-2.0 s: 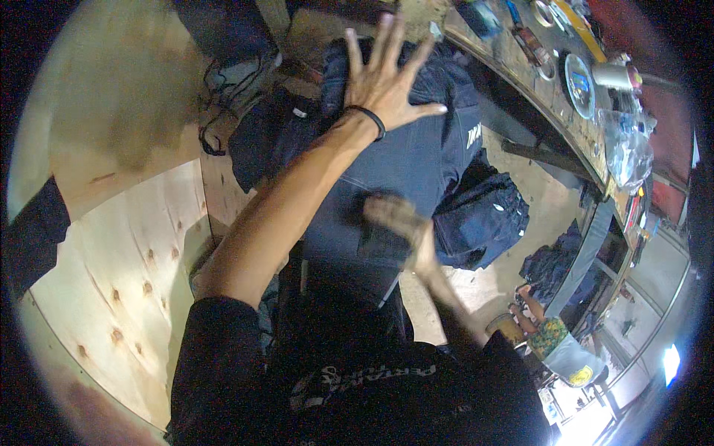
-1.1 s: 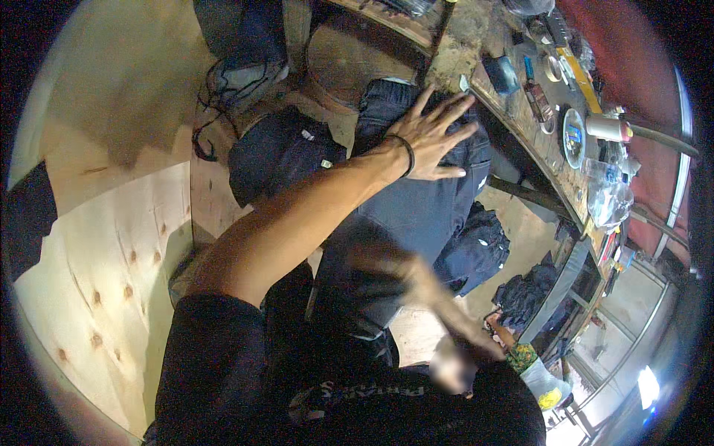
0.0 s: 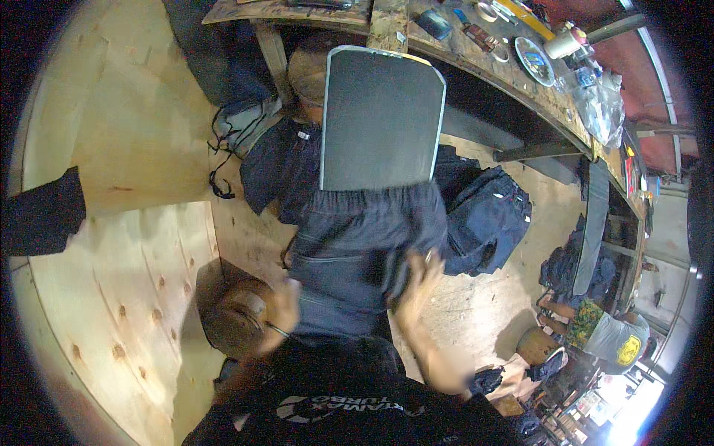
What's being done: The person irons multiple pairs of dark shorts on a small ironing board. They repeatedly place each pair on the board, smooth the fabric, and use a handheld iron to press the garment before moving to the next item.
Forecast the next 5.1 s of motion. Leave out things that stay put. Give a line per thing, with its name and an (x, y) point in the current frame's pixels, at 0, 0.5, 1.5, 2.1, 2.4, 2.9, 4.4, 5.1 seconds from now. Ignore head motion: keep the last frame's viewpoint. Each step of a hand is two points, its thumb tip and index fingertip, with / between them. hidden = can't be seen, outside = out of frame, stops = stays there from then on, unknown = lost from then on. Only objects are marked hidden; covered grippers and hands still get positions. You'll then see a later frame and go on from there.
dark handheld pressing block: (398, 277) (438, 157) (347, 264) (369, 257) (369, 273) (385, 268) (411, 83) (359, 221)
dark denim shorts: (363, 254) (362, 185) (362, 179) (360, 178) (358, 182) (359, 170) (371, 159) (383, 159)
left hand: (290, 260)/(286, 254) (394, 186)/(403, 120) (424, 137)/(439, 84) (415, 161)/(428, 122) (411, 156)/(425, 118) (411, 143)/(427, 106) (396, 115)/(363, 105) (402, 105)/(369, 37)
right hand: (386, 260)/(404, 230) (430, 173)/(449, 147) (353, 264)/(334, 234) (364, 293)/(343, 259) (381, 273)/(352, 240) (384, 272)/(372, 234) (411, 103)/(417, 65) (364, 200)/(340, 179)

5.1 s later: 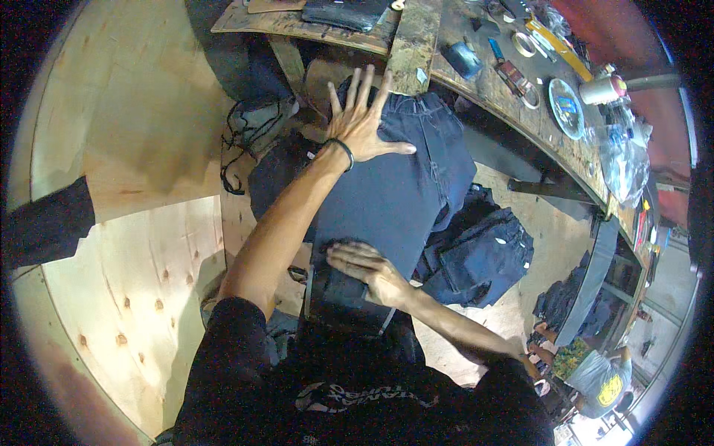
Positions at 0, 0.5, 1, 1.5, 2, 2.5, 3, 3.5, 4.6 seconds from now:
dark handheld pressing block: (346, 281) (369, 192) (380, 197) (382, 249) (431, 221) (412, 297) hidden hidden (399, 306)
dark denim shorts: (388, 195) (391, 196) (391, 193) (385, 194) (397, 191) (358, 279) (479, 279) (483, 258) (483, 258)
dark denim shorts: (277, 176) (277, 176) (277, 176) (277, 176) (277, 176) (277, 176) (277, 176) (293, 184) (336, 313)
left hand: (411, 156)/(385, 74) (411, 149)/(374, 66) (407, 145)/(373, 64) (407, 146)/(374, 67) (409, 129)/(372, 61) (322, 321)/(314, 295) (456, 329)/(464, 287) (315, 207)/(312, 192) (331, 293)/(313, 282)
right hand: (355, 260)/(333, 238) (367, 269)/(336, 243) (371, 276)/(348, 243) (374, 300)/(361, 271) (401, 221)/(414, 190) (399, 291)/(415, 280) (506, 322)/(507, 320) (393, 331)/(401, 325) (395, 307)/(405, 290)

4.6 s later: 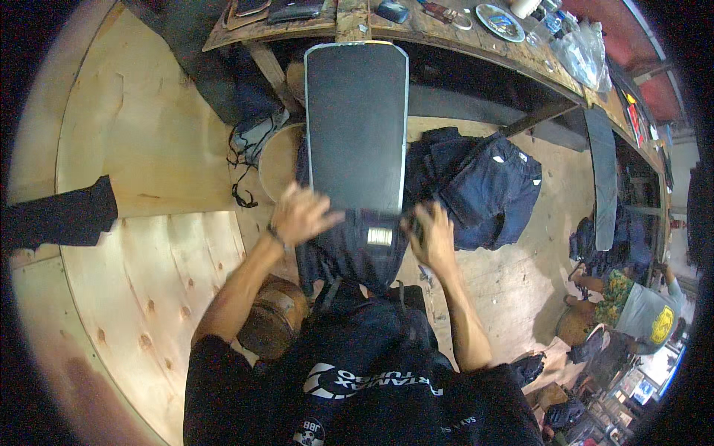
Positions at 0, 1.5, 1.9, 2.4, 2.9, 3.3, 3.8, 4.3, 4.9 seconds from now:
dark handheld pressing block: (413, 225) (410, 163) (409, 160) (409, 158) (349, 193) (356, 189) (372, 181) (358, 203) (383, 143)
dark denim shorts: (351, 248) (350, 144) (355, 146) (353, 149) (358, 139) (353, 136) (355, 140) (355, 138) (357, 180)
left hand: (338, 214)/(319, 207) (370, 113)/(374, 85) (374, 107)/(362, 81) (373, 111)/(377, 76) (380, 109)/(370, 48) (383, 109)/(373, 54) (376, 108)/(368, 54) (385, 106)/(376, 50) (327, 182)/(317, 175)
right hand: (409, 227)/(412, 207) (386, 156)/(411, 146) (386, 156)/(410, 145) (390, 157)/(417, 142) (363, 196)/(331, 164) (366, 209)/(335, 188) (378, 204)/(352, 181) (366, 194)/(340, 172) (390, 150)/(381, 121)

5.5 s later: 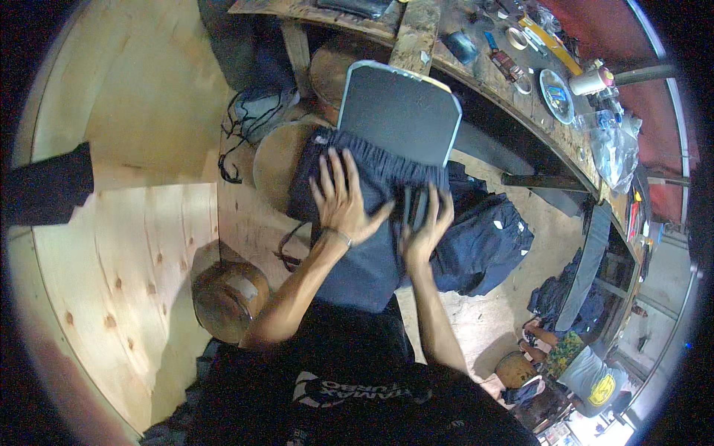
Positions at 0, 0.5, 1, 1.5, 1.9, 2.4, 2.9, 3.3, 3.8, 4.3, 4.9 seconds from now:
dark handheld pressing block: (415, 207) (406, 219) (393, 235) (362, 240) (364, 220) (393, 168) (454, 163) (359, 302) (419, 195) (378, 190) (374, 222)
dark denim shorts: (370, 217) (398, 159) (397, 166) (391, 166) (393, 168) (389, 168) (387, 165) (342, 278) (361, 191) (366, 168) (363, 168)
left hand: (391, 201)/(343, 146) (426, 139)/(398, 66) (429, 136)/(420, 70) (434, 135)/(433, 72) (436, 138)/(438, 72) (434, 142)/(440, 76) (348, 157)/(326, 136) (280, 267)/(276, 259) (391, 205)/(404, 141) (421, 172)/(456, 111) (425, 163)/(452, 107)
right hand: (415, 208)/(433, 182) (401, 218)/(392, 178) (392, 255)/(377, 229) (364, 259)/(352, 217) (352, 266)/(336, 233) (376, 202)/(369, 164) (436, 159)/(462, 157) (360, 294)/(373, 264) (414, 210)/(438, 182) (369, 217)/(353, 171) (353, 265)/(344, 236)

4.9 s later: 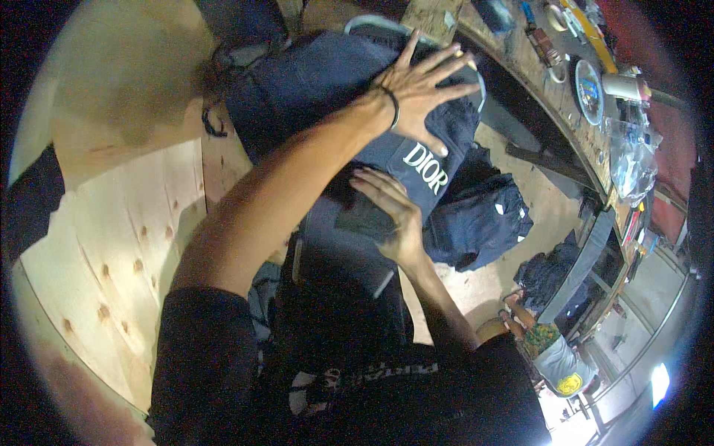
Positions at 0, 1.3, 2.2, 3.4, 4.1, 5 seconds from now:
dark handheld pressing block: (366, 214) (369, 250) (256, 213) (451, 101) (342, 232) (375, 219)
dark denim shorts: (357, 151) (365, 147) (360, 212) (369, 140) (391, 154) (392, 153)
left hand: (432, 148)/(475, 87) (421, 163)/(448, 105) (299, 199)/(270, 164) (386, 121)/(381, 63) (424, 123)/(411, 24) (424, 112)/(403, 15)
right hand: (340, 261)/(330, 229) (360, 283)/(357, 242) (275, 226)/(283, 187) (434, 115)/(468, 91) (360, 233)/(323, 207) (370, 257)/(355, 230)

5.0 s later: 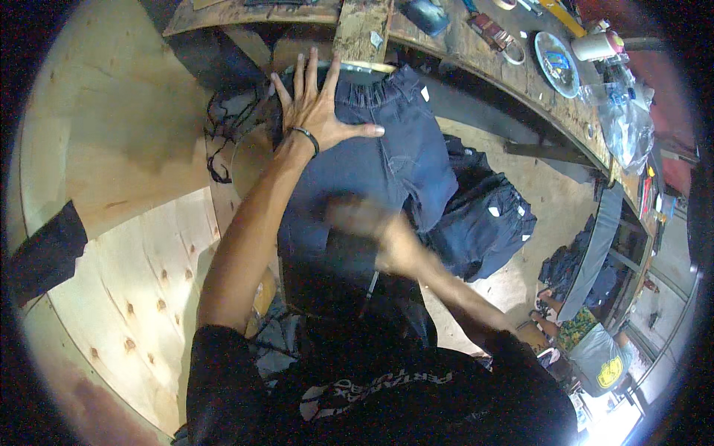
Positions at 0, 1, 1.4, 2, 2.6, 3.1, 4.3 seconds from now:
dark handheld pressing block: (351, 243) (433, 154) (384, 308) (480, 274) (371, 198) (447, 291) (391, 307)
dark denim shorts: (363, 178) (358, 155) (329, 281) (476, 234) stops
dark denim shorts: (271, 200) (271, 200) (271, 200) (271, 200) (300, 172) (283, 251) (316, 315)
left hand: (376, 135)/(333, 49) (304, 160)/(285, 138) (307, 318)/(305, 298) (402, 275)/(406, 242) (317, 179)/(314, 161) (302, 291)/(308, 278) (318, 282)/(292, 269)
right hand: (353, 279)/(333, 255) (405, 147)/(429, 135) (370, 299)/(380, 284) (477, 261)/(489, 267) (350, 207)/(390, 173) (439, 287)/(461, 271) (375, 320)/(383, 309)

